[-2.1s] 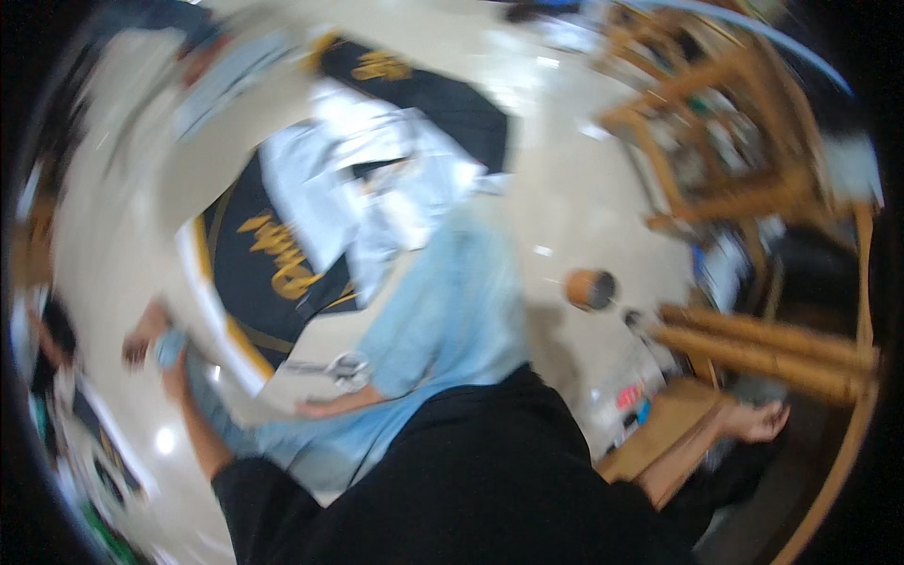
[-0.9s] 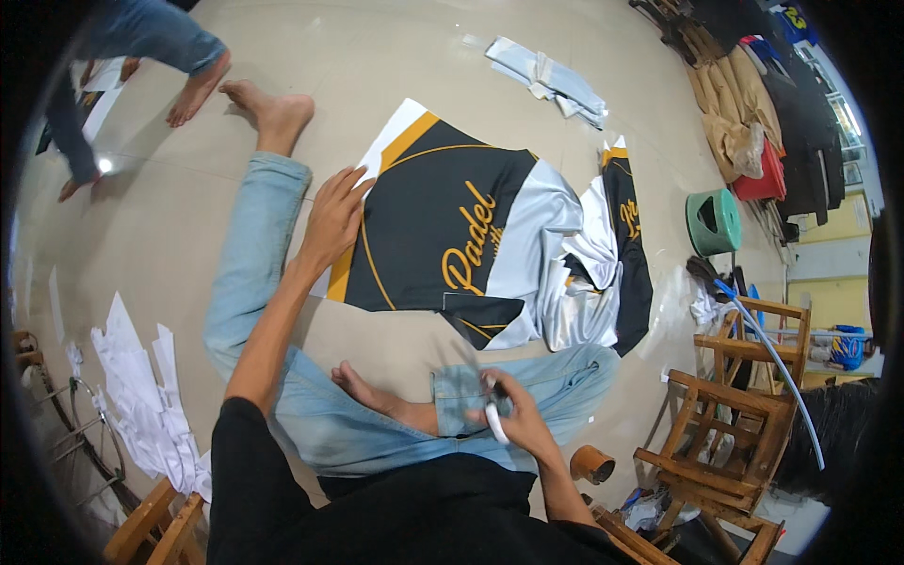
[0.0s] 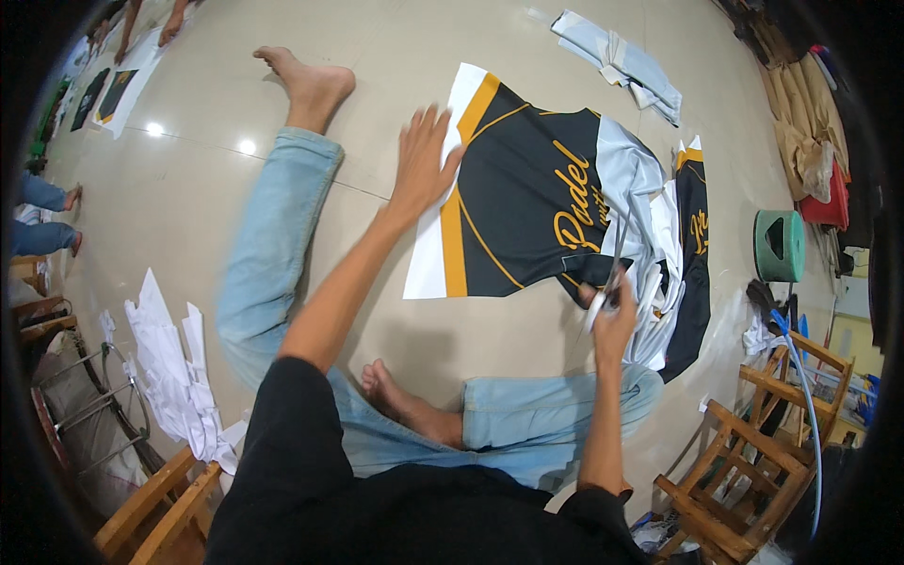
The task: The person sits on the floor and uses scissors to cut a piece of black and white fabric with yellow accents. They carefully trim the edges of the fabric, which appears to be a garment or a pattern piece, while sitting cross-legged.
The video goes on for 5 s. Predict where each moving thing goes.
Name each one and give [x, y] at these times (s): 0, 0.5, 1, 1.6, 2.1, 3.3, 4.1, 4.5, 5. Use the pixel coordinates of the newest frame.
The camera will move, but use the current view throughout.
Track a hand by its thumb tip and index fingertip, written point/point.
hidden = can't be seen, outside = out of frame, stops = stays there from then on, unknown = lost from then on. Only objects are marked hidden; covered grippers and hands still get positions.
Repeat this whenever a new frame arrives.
white-handled scissors: [613, 275] [511, 349] [484, 317] [475, 320] [475, 312] [474, 278] [473, 254] [501, 272] [531, 311]
left hand: [463, 148]/[446, 113] [438, 279]/[385, 242] [430, 280]/[370, 245] [425, 283]/[367, 247] unknown
right hand: [586, 293]/[616, 270] [509, 378]/[494, 377] [465, 355]/[466, 333] [447, 353]/[455, 328] [448, 346]/[453, 324] [438, 308]/[448, 288] [437, 278]/[440, 271] [453, 310]/[478, 291] [500, 352]/[520, 326]

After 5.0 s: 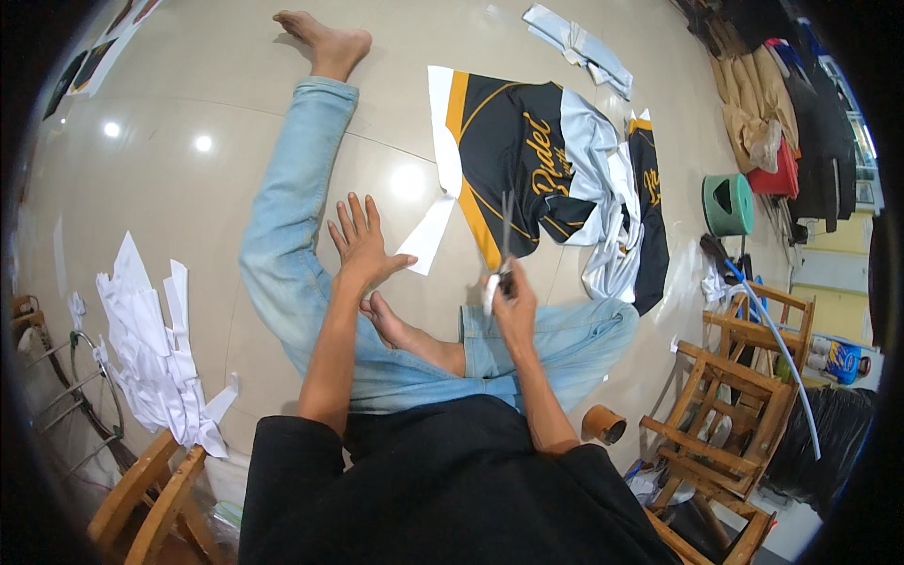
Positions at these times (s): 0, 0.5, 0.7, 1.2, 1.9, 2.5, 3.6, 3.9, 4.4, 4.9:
white-handled scissors: [504, 261] [473, 249] [470, 240] [458, 220] [450, 194] [451, 156] [423, 130] [419, 130] [427, 113] [433, 100]
white fabric strip: [438, 212] [436, 208] [437, 207] [436, 201] [436, 193] hidden hidden hidden [432, 209] [434, 203]
right hand: [489, 283]/[505, 259] [458, 261]/[450, 253] [455, 253]/[448, 245] [453, 236]/[447, 233] [445, 210]/[442, 208] [441, 180]/[437, 185] [429, 150]/[423, 160] [424, 154]/[423, 160] [430, 132]/[427, 140] [435, 117]/[431, 126]

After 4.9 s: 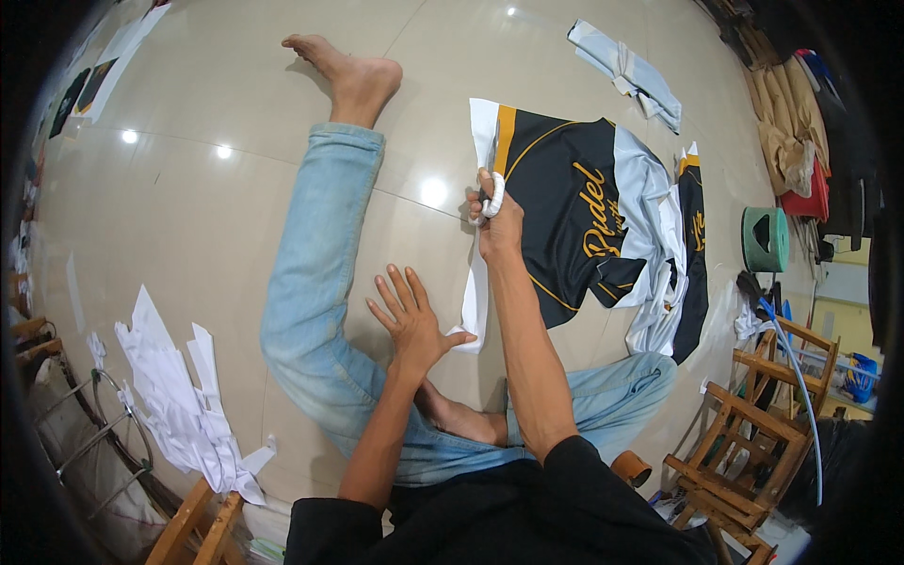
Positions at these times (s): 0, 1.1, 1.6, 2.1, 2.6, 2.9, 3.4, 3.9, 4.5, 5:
white-handled scissors: [493, 177] [501, 140] [511, 124] [577, 352] [508, 378] [470, 381] [476, 391] stops
black and yellow "Padel" fabric panel: [568, 209] [568, 209] [568, 209] [568, 209] [568, 209] [568, 209] [557, 209] [510, 215] [268, 281] [275, 286]
black and white "Jenifer" fabric sheet: [675, 280] [675, 280] [675, 280] [675, 280] [675, 280] [675, 280] [675, 280] [675, 280] [663, 276] [547, 253]
white fabric strip: [476, 254] hidden [479, 230] [465, 212] [217, 365] hidden hidden hidden hidden hidden
right hand: [484, 172]/[478, 180] [491, 141]/[486, 149] [497, 118]/[495, 130] [553, 346]/[544, 332] [478, 369]/[483, 352] [443, 378]/[437, 361] [585, 303]/[596, 291] [588, 320]/[592, 308] [571, 295]/[575, 282] [601, 336]/[622, 322]

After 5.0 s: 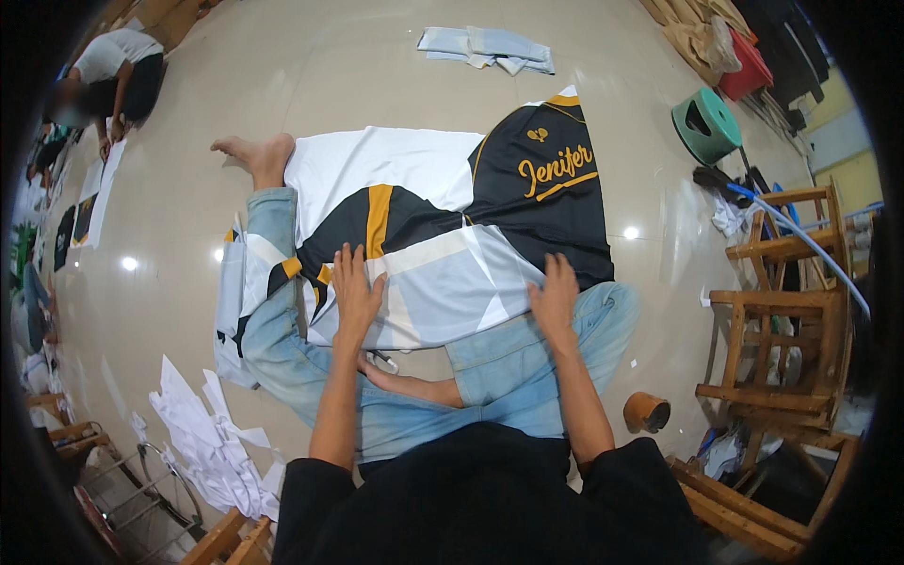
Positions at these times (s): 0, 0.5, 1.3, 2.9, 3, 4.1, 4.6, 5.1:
black and white "Jenifer" fabric sheet: [455, 226] [443, 222] [426, 191] [448, 177] [447, 179] [454, 190] stops
left hand: [382, 277]/[359, 248] [331, 277]/[325, 274] [162, 117]/[171, 104] [252, 287]/[260, 278] [252, 293]/[258, 285] [287, 216]/[284, 221] [286, 211]/[278, 215] [290, 209]/[279, 205]
right hand: [537, 279]/[551, 258] [623, 235]/[615, 236] [682, 125]/[679, 121] [669, 247]/[666, 233] [673, 251]/[669, 237] [641, 188]/[643, 189] [636, 178]/[638, 179] [635, 173]/[644, 171]

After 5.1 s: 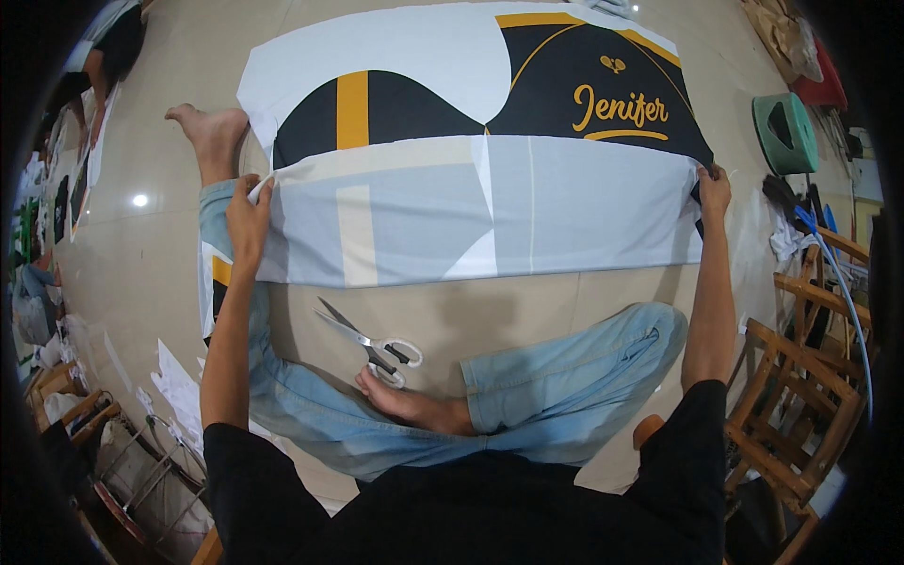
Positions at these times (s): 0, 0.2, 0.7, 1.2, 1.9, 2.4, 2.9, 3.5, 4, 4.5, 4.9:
white-handled scissors: [367, 342] [367, 342] [375, 332] [380, 339] [653, 185] [663, 184] [591, 290] [511, 363] [509, 326] [499, 313] [497, 313]
left hand: [266, 184]/[254, 178] [280, 218]/[257, 188] [353, 259]/[320, 218] [405, 228]/[378, 181] [373, 157]/[354, 120] [372, 163]/[350, 125] [385, 185]/[363, 145] [371, 190]/[343, 156] [419, 207]/[388, 166] [433, 215]/[407, 178] [433, 214]/[408, 177]
right hand: [700, 165]/[709, 163] [634, 204]/[638, 192] [362, 390]/[376, 358] [371, 387]/[392, 352] [637, 210]/[669, 190] [646, 200]/[674, 194] [566, 312]/[591, 283] [528, 383]/[503, 363] [507, 345]/[494, 326] [489, 330]/[487, 309] [483, 332]/[490, 310]

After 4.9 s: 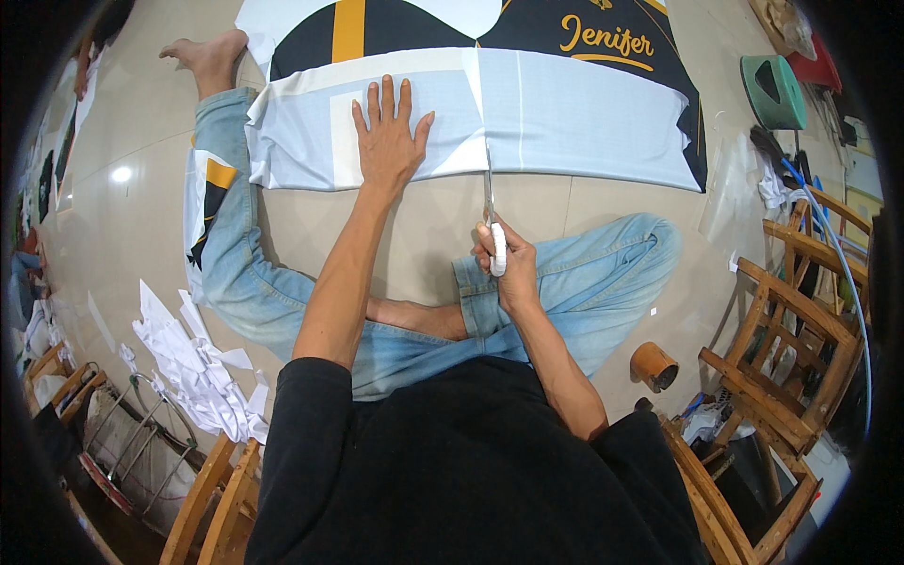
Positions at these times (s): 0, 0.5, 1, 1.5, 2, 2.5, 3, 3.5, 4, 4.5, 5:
white-handled scissors: [492, 219] [494, 194] [490, 189] [489, 157] [487, 144] [485, 131] [486, 106] [485, 86] [486, 80] [580, 152] [541, 211]
black and white "Jenifer" fabric sheet: [477, 73] [476, 73] [475, 73] [475, 69] [473, 67] [472, 65] [470, 63] [469, 61] [468, 58] [485, 57] [497, 126]
right hand: [479, 229]/[484, 214] [484, 202]/[482, 192] [477, 198]/[478, 188] [478, 168]/[476, 162] [476, 154]/[475, 151] [472, 139]/[471, 138] [472, 113]/[471, 118] [472, 90]/[471, 97] [477, 90]/[475, 98] [571, 173]/[597, 151] [537, 221]/[538, 205]

